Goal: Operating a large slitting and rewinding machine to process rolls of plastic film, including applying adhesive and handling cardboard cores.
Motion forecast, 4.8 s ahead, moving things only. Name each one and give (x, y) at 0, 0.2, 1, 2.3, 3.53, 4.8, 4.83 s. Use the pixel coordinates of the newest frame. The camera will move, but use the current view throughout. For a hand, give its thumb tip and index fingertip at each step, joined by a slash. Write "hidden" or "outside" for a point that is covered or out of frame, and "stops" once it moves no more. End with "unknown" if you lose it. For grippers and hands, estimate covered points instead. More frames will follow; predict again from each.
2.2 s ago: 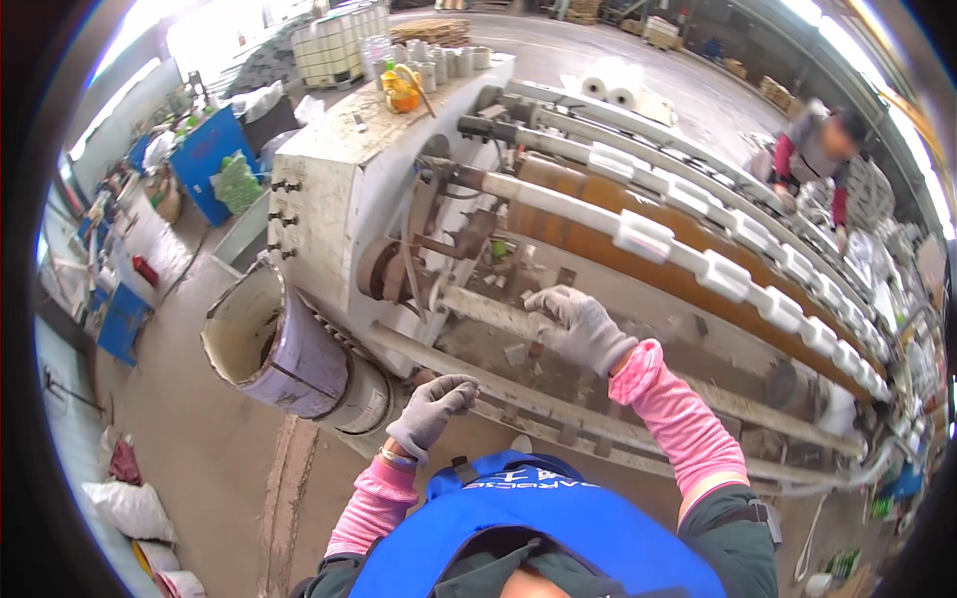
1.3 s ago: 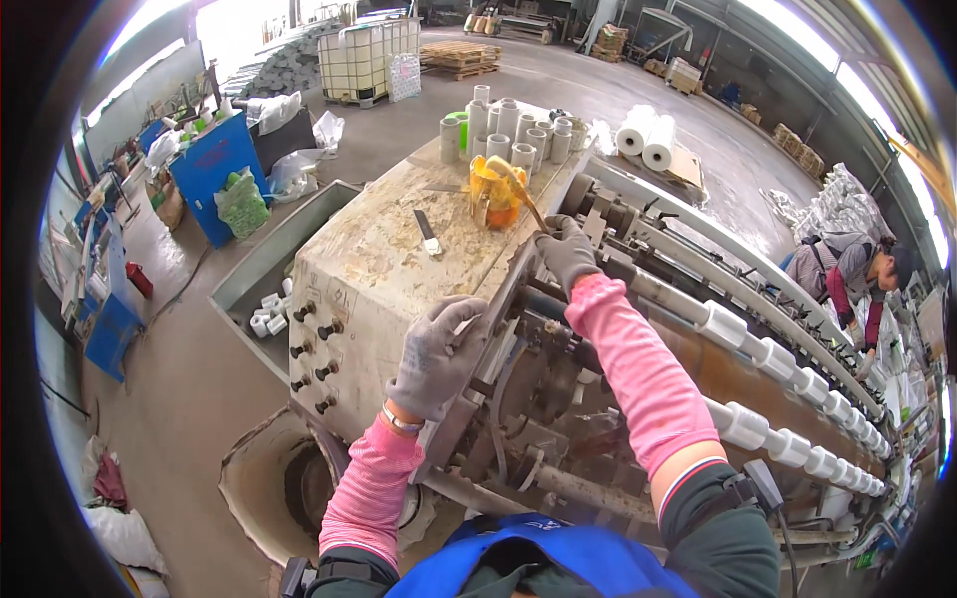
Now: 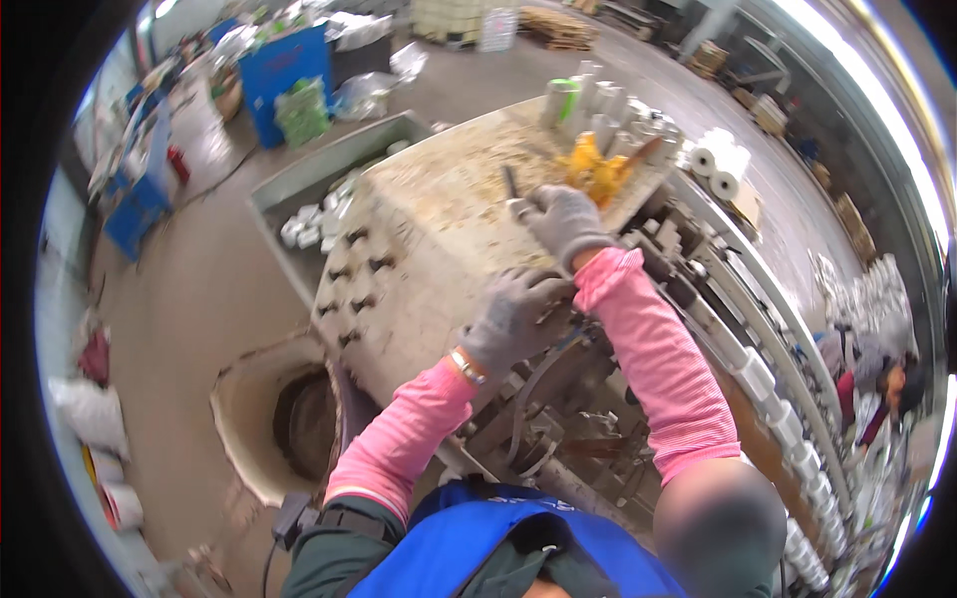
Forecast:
dark blade with taped handle: (513, 190) (527, 180) (668, 338) (805, 484) (800, 473) stops
left hand: (570, 305)/(573, 291) (537, 321)/(542, 306) (372, 231)/(358, 220) (745, 476)/(752, 461) (751, 466)/(746, 457) stops
right hand: (524, 206)/(541, 207) (533, 196)/(554, 196) (659, 369)/(657, 365) (785, 488)/(788, 487) stops

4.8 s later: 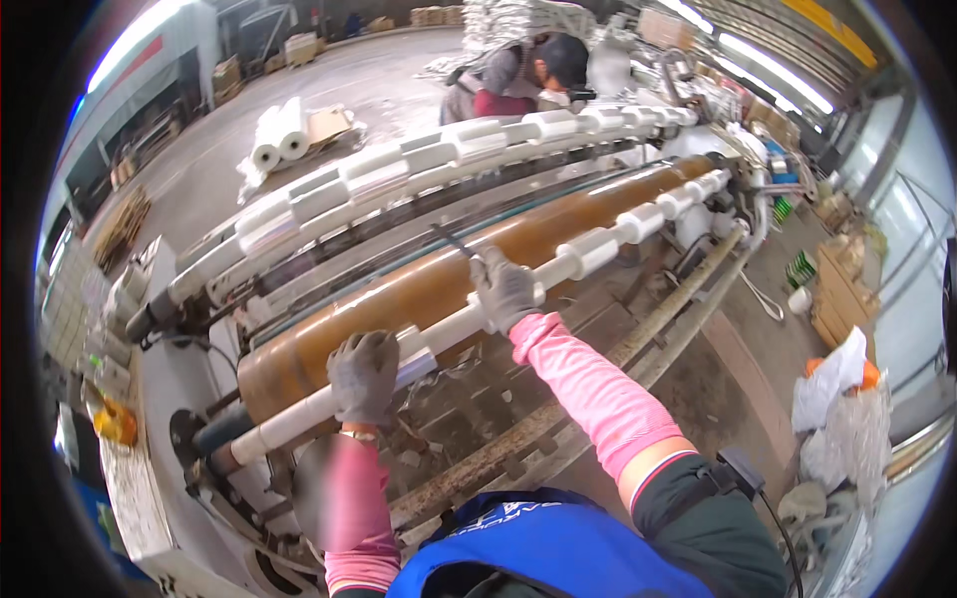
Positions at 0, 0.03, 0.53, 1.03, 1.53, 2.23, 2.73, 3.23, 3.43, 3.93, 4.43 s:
dark blade with taped handle: (456, 244) (456, 242) (460, 241) (463, 244) (475, 241) (456, 216) (220, 179) (417, 165) (450, 200) (403, 150) (440, 129)
left hand: (394, 343)/(387, 341) (394, 344)/(388, 341) (394, 339)/(388, 336) (395, 343)/(388, 341) (399, 343)/(396, 342) (384, 347)/(378, 342) (263, 206)/(262, 210) (323, 384)/(335, 359) (356, 428)/(361, 405) (352, 203)/(341, 192) (384, 198)/(405, 202)
right hand: (475, 260)/(483, 255) (475, 262)/(481, 256) (480, 259)/(486, 258) (479, 261)/(484, 261) (487, 259)/(491, 255) (474, 226)/(474, 233) (246, 176)/(224, 166) (442, 167)/(434, 158) (475, 202)/(466, 194) (435, 147)/(425, 138) (459, 132)/(445, 131)

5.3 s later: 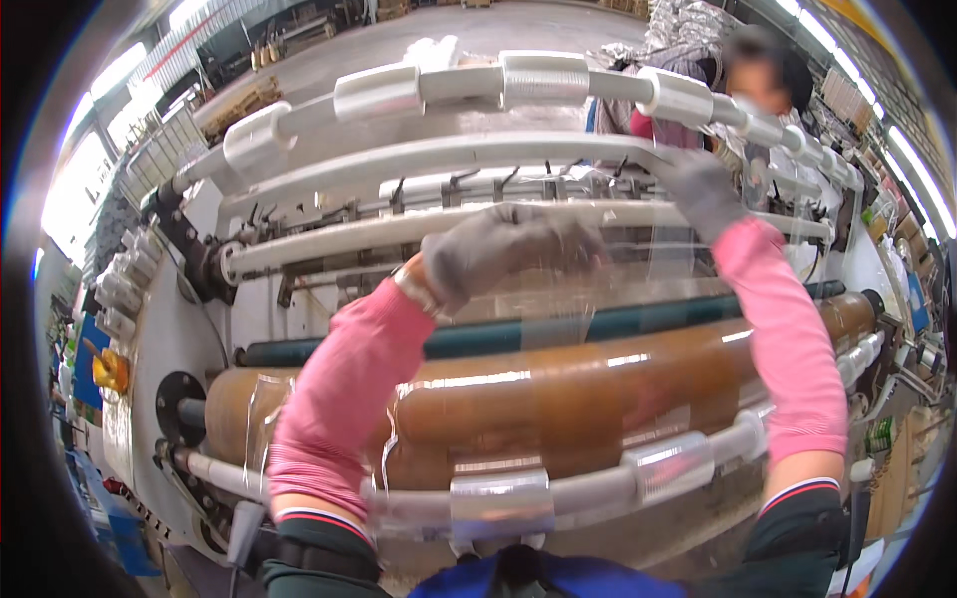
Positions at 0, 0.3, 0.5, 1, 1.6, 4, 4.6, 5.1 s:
dark blade with taped handle: (643, 152) (736, 284) (745, 351) (733, 159) (797, 239) (856, 265) (836, 190) (864, 251)
left hand: (561, 269)/(597, 251) (586, 511)/(625, 487) (518, 593)/(518, 573) (646, 184)/(601, 157) (724, 462)/(750, 439) (837, 422)/(838, 414) (840, 228)/(837, 222) (882, 357)/(883, 350)
right hand: (666, 166)/(632, 149) (765, 310)/(755, 281) (775, 352)/(772, 336) (756, 178)/(751, 159) (827, 260)/(813, 237) (867, 269)/(865, 263) (848, 194)/(842, 183) (872, 246)/(870, 242)

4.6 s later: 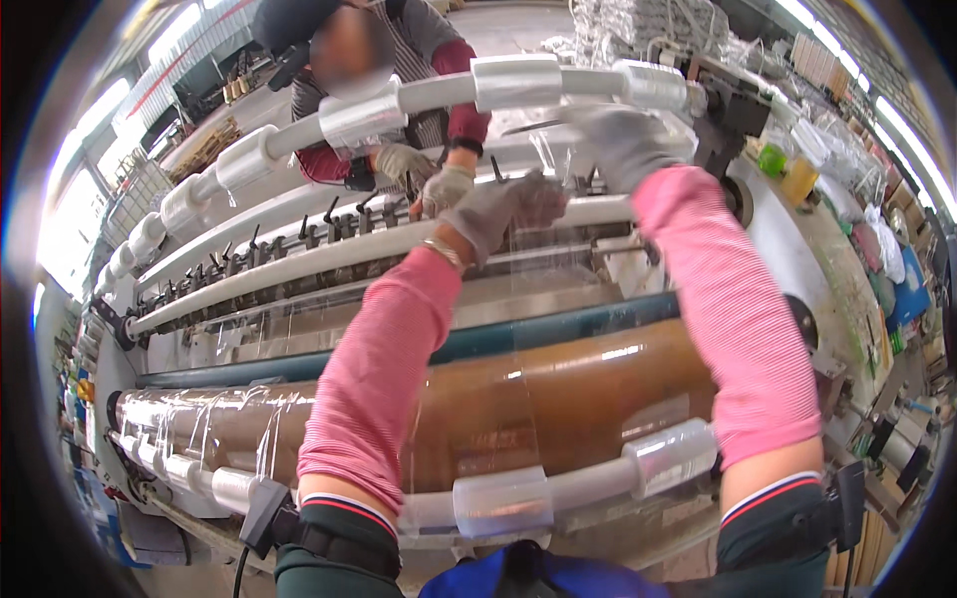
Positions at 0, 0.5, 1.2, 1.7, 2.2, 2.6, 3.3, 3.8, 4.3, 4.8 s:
dark blade with taped handle: (538, 127) (709, 224) (797, 147) (612, 337) (313, 527) (183, 497) (99, 443) (97, 413) stops
left hand: (533, 199)/(546, 189) (613, 501)/(650, 475) (736, 382)/(740, 369) outside outside outside (111, 489)/(111, 486) (118, 471)/(119, 471) (120, 477)/(121, 477) (126, 483)/(125, 480)
right hand: (582, 120)/(561, 106) (728, 208)/(723, 201) (800, 162)/(796, 161) (743, 397)/(736, 383) (353, 537)/(356, 532) (195, 501)/(201, 499) (103, 444)/(105, 442) (99, 417)/(100, 407) (100, 414)/(99, 403) (101, 423)/(100, 416)

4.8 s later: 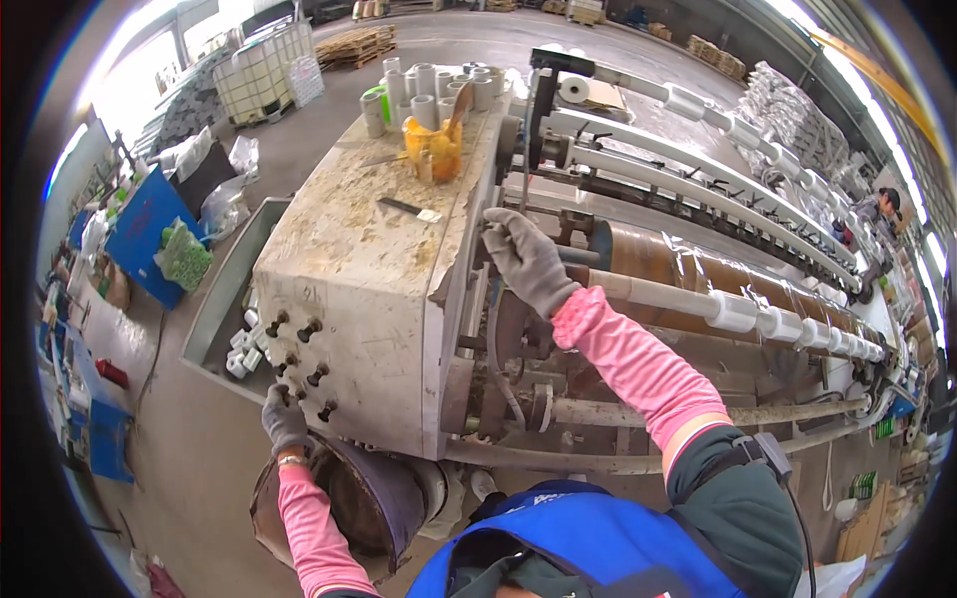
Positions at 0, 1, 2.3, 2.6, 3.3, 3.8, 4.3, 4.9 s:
short cardboard core: (607, 73) (643, 149) (339, 171) stops
short cardboard core: (644, 87) (666, 156) (495, 111) (489, 116) hidden hidden hidden hidden
three film rolls with spacer cores: (743, 133) (743, 133) (743, 133) (743, 133) (743, 133) (770, 195) (650, 141) (265, 475)
left hand: (286, 393)/(281, 386) (668, 161)/(672, 129) (431, 181)/(407, 176) (418, 176)/(415, 173) (648, 243)/(644, 235) (718, 170)/(721, 158) (486, 115)/(511, 94) outside/(186, 556)
right hand: (491, 237)/(493, 221) (687, 161)/(686, 149) (478, 121)/(496, 108) (463, 127)/(474, 108) (737, 177)/(740, 160) (826, 216)/(804, 197) (757, 174)/(707, 144) (325, 350)/(294, 368)

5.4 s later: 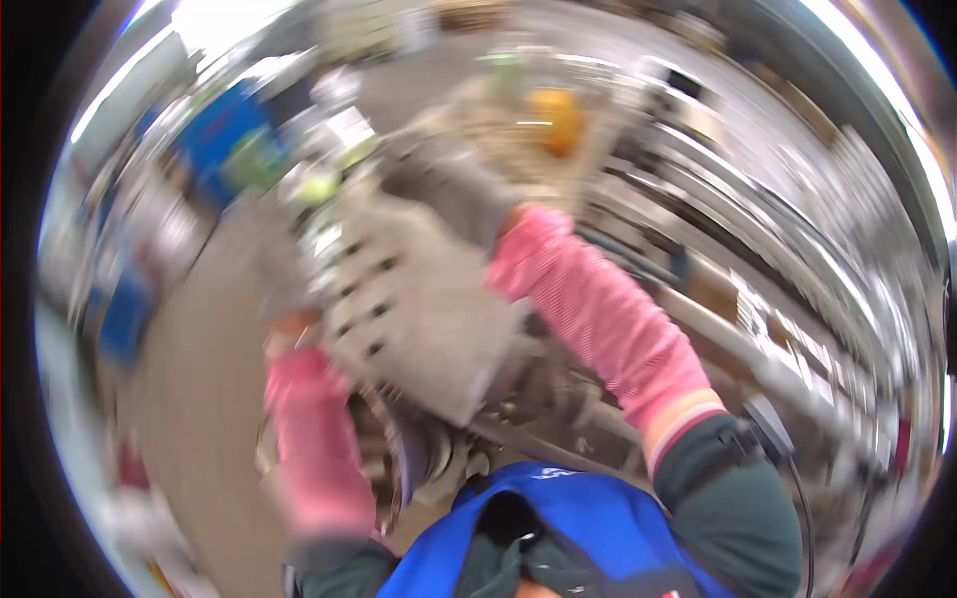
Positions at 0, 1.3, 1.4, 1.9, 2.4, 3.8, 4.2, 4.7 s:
two film rolls with spacer cores: hidden (790, 231) (768, 213) (628, 130) (319, 448) hidden hidden hidden
three film rolls with spacer cores: (918, 353) (918, 353) (918, 353) (918, 353) hidden (831, 271) (799, 226) (590, 125)
left hand: (271, 222)/(273, 213) (736, 184)/(744, 177) (720, 163)/(733, 164) (482, 79)/(513, 80) (248, 470)/(241, 457) (777, 215)/(774, 214) (701, 169)/(744, 157) (331, 139)/(384, 98)
right hand: (404, 160)/(392, 150) (878, 296)/(856, 269) (867, 282)/(841, 252) (753, 169)/(723, 142) (346, 359)/(341, 349) (891, 310)/(876, 292) (871, 285)/(839, 246) (759, 180)/(699, 133)

